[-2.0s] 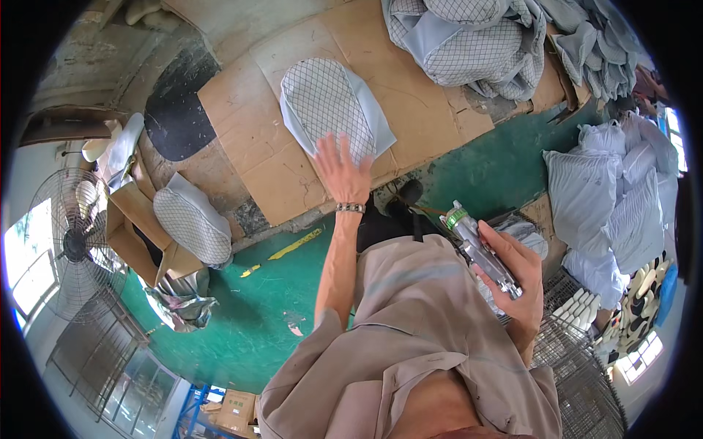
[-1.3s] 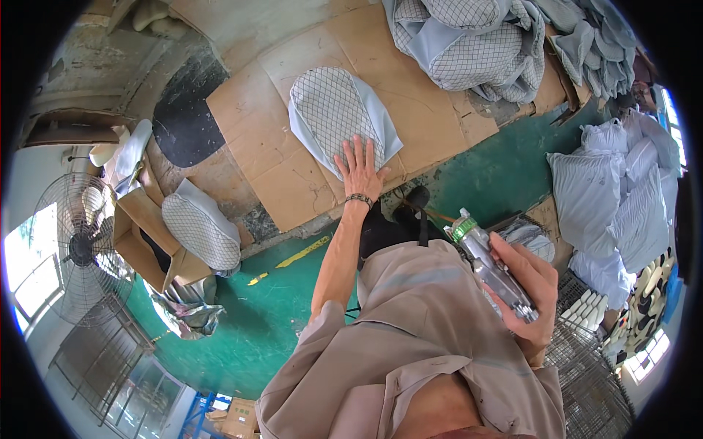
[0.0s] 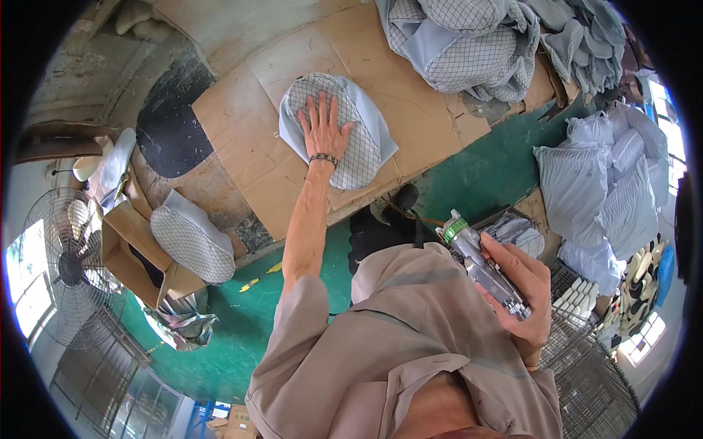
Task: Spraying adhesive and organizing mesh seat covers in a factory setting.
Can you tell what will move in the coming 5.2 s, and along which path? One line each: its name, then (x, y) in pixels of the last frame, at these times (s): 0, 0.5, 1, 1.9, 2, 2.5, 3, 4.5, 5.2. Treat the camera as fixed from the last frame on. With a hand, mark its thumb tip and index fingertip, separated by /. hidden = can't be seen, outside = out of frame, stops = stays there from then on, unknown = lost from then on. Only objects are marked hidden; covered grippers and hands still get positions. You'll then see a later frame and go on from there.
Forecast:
metal spray gun with green collar: (483, 267) (492, 284) (489, 307) (527, 307) (528, 310) (519, 327) (523, 318) (534, 318) (538, 312)
left hand: (352, 123)/(333, 97) (366, 164)/(350, 144) (347, 196)/(342, 187) (343, 265)/(347, 270) (343, 266)/(347, 270) (344, 247)/(348, 250) (348, 261)/(351, 263) (351, 248)/(354, 251) (351, 240)/(353, 243)
right hand: (494, 292)/(488, 232) (488, 299)/(499, 253) (489, 323)/(494, 279) (522, 317)/(535, 286) (522, 321)/(536, 290) (516, 339)/(526, 309) (517, 331)/(527, 301) (529, 329)/(539, 298) (534, 321)/(545, 288)

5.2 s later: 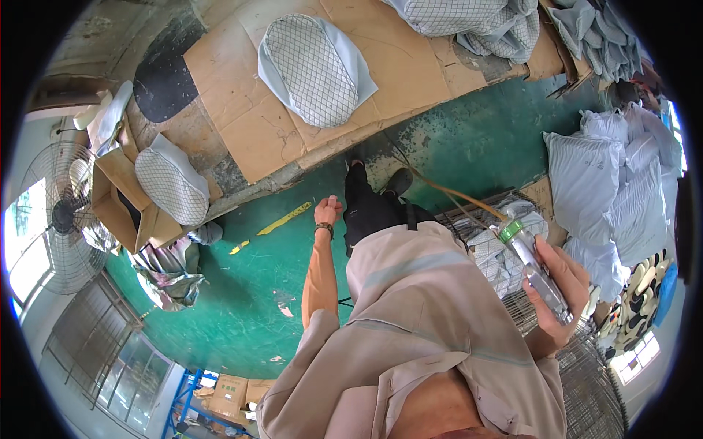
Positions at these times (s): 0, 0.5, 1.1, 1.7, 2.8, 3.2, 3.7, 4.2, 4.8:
metal spray gun with green collar: (534, 271) (534, 270) (543, 271) (539, 251) (527, 151) (534, 151) (548, 155) (550, 111) (485, 127)
grey mesh seat cover: (313, 70) (313, 70) (313, 67) (310, 66) outside hidden hidden outside outside
grey mesh seat cover: hidden hidden hidden hidden (289, 78) (289, 78) (289, 78) (284, 62) (294, 72)
left hand: (333, 195)/(337, 199) (321, 155)/(325, 155) (299, 114)/(297, 120) (304, 118)/(302, 122) (172, 52)/(179, 50) unknown
right hand: (528, 283)/(544, 238) (527, 299)/(533, 244) (532, 287)/(553, 236) (527, 267)/(547, 212) (529, 177)/(530, 124) (531, 172)/(543, 124) (541, 182)/(559, 132) (550, 125)/(550, 89) (487, 146)/(485, 95)

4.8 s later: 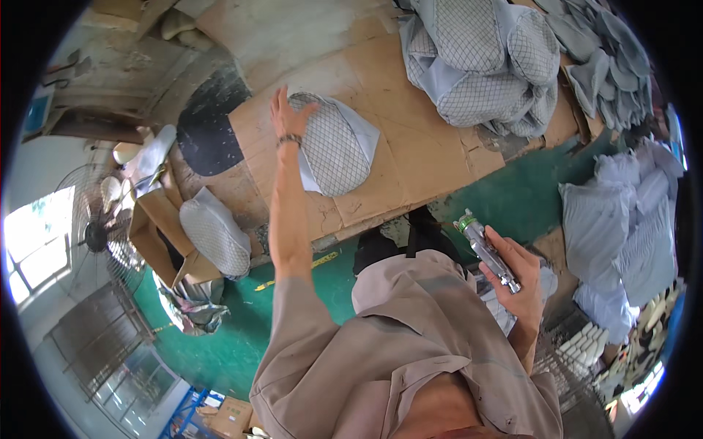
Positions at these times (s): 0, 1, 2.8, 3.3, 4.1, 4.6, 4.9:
metal spray gun with green collar: (487, 252) (457, 283) (447, 301) (437, 292) (423, 299) (415, 309) (424, 320)
grey mesh seat cover: (333, 145) (335, 148) (339, 155) (345, 153) (334, 153) stops
left hand: (314, 105)/(288, 92) (363, 181)/(348, 156) (370, 203)/(369, 192) (314, 107)/(304, 100) (363, 183)/(348, 159) (362, 185)/(348, 165) (351, 214)/(349, 206)
right hand: (487, 264)/(491, 228) (456, 297)/(460, 261) (459, 319)/(450, 280) (450, 313)/(441, 270) (418, 328)/(431, 269) (411, 334)/(429, 280) (427, 330)/(431, 290)

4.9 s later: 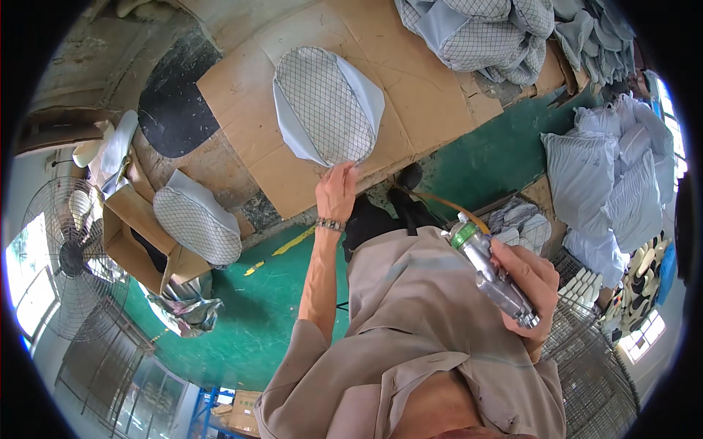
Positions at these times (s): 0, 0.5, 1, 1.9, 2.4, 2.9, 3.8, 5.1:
metal spray gun with green collar: (492, 274) (513, 264) (513, 287) (528, 276) (527, 276) (529, 284) (539, 274) (513, 259)
left hand: (354, 170)/(350, 163) (338, 213)/(335, 222) (338, 226)/(340, 230) (336, 161)/(342, 169) (335, 178)/(341, 184) (327, 196)/(337, 200) (320, 185)/(330, 189) (316, 146)/(320, 151)
right hand: (493, 285)/(499, 238) (506, 283)/(521, 234) (516, 321)/(520, 252) (528, 293)/(533, 251) (525, 300)/(531, 249) (530, 303)/(529, 254) (539, 295)/(542, 247) (511, 277)/(519, 233)

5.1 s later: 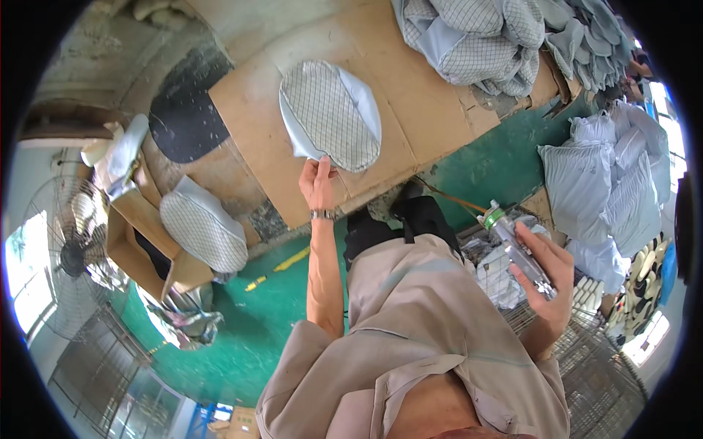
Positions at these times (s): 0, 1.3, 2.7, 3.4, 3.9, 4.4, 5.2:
metal spray gun with green collar: (517, 250) (527, 210) (443, 135) (451, 136) (436, 149) (380, 112) (384, 87)
grey mesh seat cover: (331, 115) outside outside stops
grey mesh seat cover: (203, 226) (203, 226) (178, 230) (150, 179) (196, 215) (181, 233) (200, 223)
left hand: (324, 157)/(327, 161) outside (203, 234)/(203, 226) (174, 193)/(171, 179) (221, 241)/(199, 252) (235, 252)/(214, 246) (205, 247)/(198, 262)
right hand: (517, 268)/(521, 225) (523, 224)/(531, 196) (446, 142)/(444, 133) (451, 144)/(451, 135) (437, 158)/(438, 140) (382, 122)/(382, 97) (398, 161)/(404, 137)

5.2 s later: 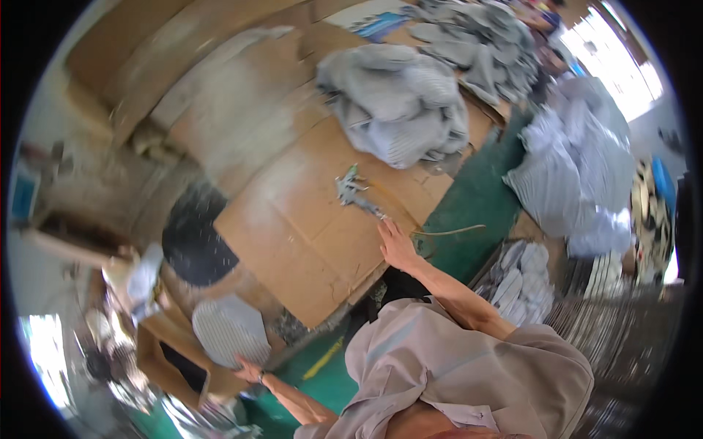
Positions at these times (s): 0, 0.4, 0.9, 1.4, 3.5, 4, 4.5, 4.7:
grey mesh seat cover: (390, 93) (390, 93) (390, 93) (390, 93) (390, 93) (380, 90) (493, 129) (510, 210)
grey mesh seat cover: (357, 68) (357, 68) (357, 68) (357, 68) (357, 68) (348, 56) (408, 25) (463, 89)
grey mesh seat cover: (231, 330) (237, 303) (428, 201) (536, 290) (527, 348) stops
left hand: (235, 354)/(229, 370) (210, 314)/(215, 319) (375, 210)/(358, 206) (495, 247)/(487, 245) (372, 69)/(356, 77) (369, 37)/(370, 39) (509, 21)/(497, 13) (543, 93)/(537, 90)
right hand: (383, 246)/(382, 225) (428, 280)/(435, 266) (458, 269)/(450, 259) (519, 290)/(511, 289) (513, 193)/(502, 195) (453, 78)/(450, 84) (575, 146)/(568, 141) (569, 221)/(563, 217)

